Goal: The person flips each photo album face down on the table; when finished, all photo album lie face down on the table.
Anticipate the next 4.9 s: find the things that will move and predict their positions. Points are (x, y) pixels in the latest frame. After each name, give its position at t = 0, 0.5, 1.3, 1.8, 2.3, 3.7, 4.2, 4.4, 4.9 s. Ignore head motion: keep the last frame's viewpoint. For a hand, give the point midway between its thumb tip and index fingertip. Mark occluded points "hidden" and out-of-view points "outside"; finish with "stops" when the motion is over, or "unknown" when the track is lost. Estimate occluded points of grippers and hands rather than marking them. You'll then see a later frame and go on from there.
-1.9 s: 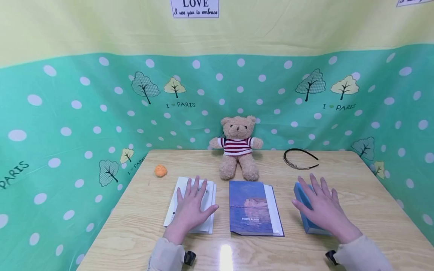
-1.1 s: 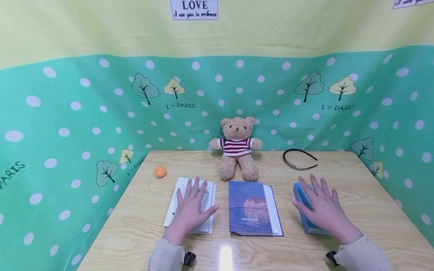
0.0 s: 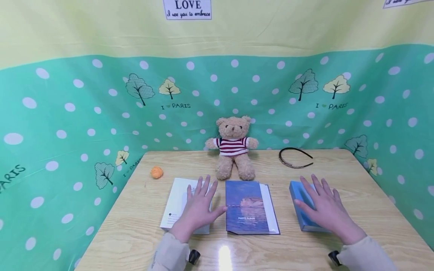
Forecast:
left hand: (219, 196) (232, 197) (257, 201) (273, 203) unknown
right hand: (298, 189) (303, 190) (313, 197) (317, 199) (321, 201) (334, 205) (333, 204) stops

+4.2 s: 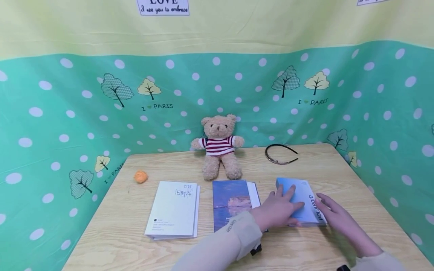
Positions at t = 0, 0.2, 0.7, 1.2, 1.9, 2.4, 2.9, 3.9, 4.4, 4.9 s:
left hand: (303, 217) (302, 217) (303, 214) (306, 210) (309, 208) (307, 208) (308, 209) (318, 205) (318, 199) (314, 195)
right hand: (317, 198) (317, 197) (315, 197) (316, 194) (316, 195) (315, 193) (318, 194) (315, 191) (316, 186) (316, 182)

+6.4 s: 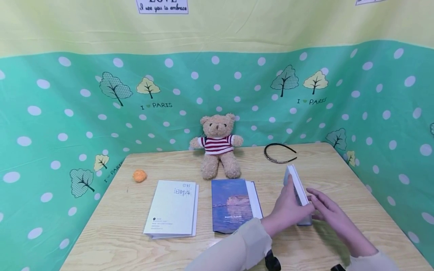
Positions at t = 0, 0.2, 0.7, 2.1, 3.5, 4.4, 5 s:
left hand: (302, 188) (300, 188) (301, 189) (296, 199) (290, 203) (287, 206) (288, 207)
right hand: (310, 194) (310, 196) (312, 200) (312, 204) stops

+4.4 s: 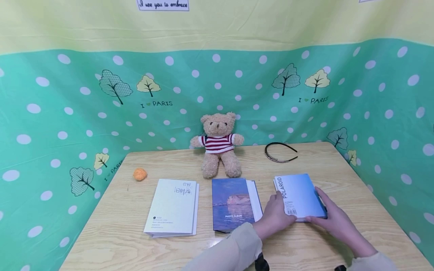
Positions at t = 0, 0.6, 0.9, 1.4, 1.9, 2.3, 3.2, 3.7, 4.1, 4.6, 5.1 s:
left hand: (288, 206) (289, 207) (289, 208) (285, 206) (276, 207) (268, 204) (257, 200) (253, 201) (250, 202) (247, 204) (246, 207)
right hand: (310, 203) (311, 203) (311, 204) (312, 200) (302, 195) (294, 195) (289, 195) (283, 196) (281, 197) (278, 198) (275, 200)

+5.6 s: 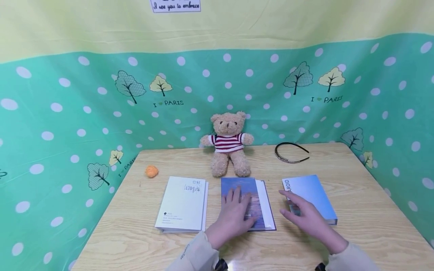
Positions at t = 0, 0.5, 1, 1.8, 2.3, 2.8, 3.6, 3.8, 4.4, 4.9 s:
right hand: (279, 202) (273, 204) (269, 208) stops

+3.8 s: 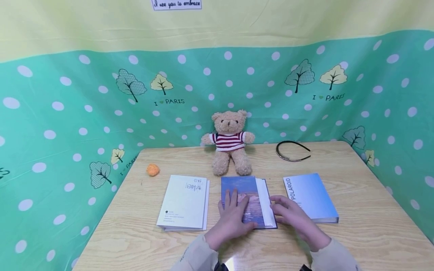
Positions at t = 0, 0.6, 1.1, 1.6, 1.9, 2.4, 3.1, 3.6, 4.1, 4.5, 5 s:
dark blue photo album with seascape cover: (247, 202) (247, 202) (248, 203) (248, 203) (248, 202) (249, 201) (252, 200) (252, 199) stops
left hand: (250, 212) (251, 212) (254, 211) (259, 210) (261, 210) (264, 208) (266, 205) (267, 204) (268, 201) (267, 198) (266, 196)
right hand: (269, 204) (269, 202) (268, 204) (269, 204) (269, 202) (271, 200) (272, 196) (272, 195) (271, 193) stops

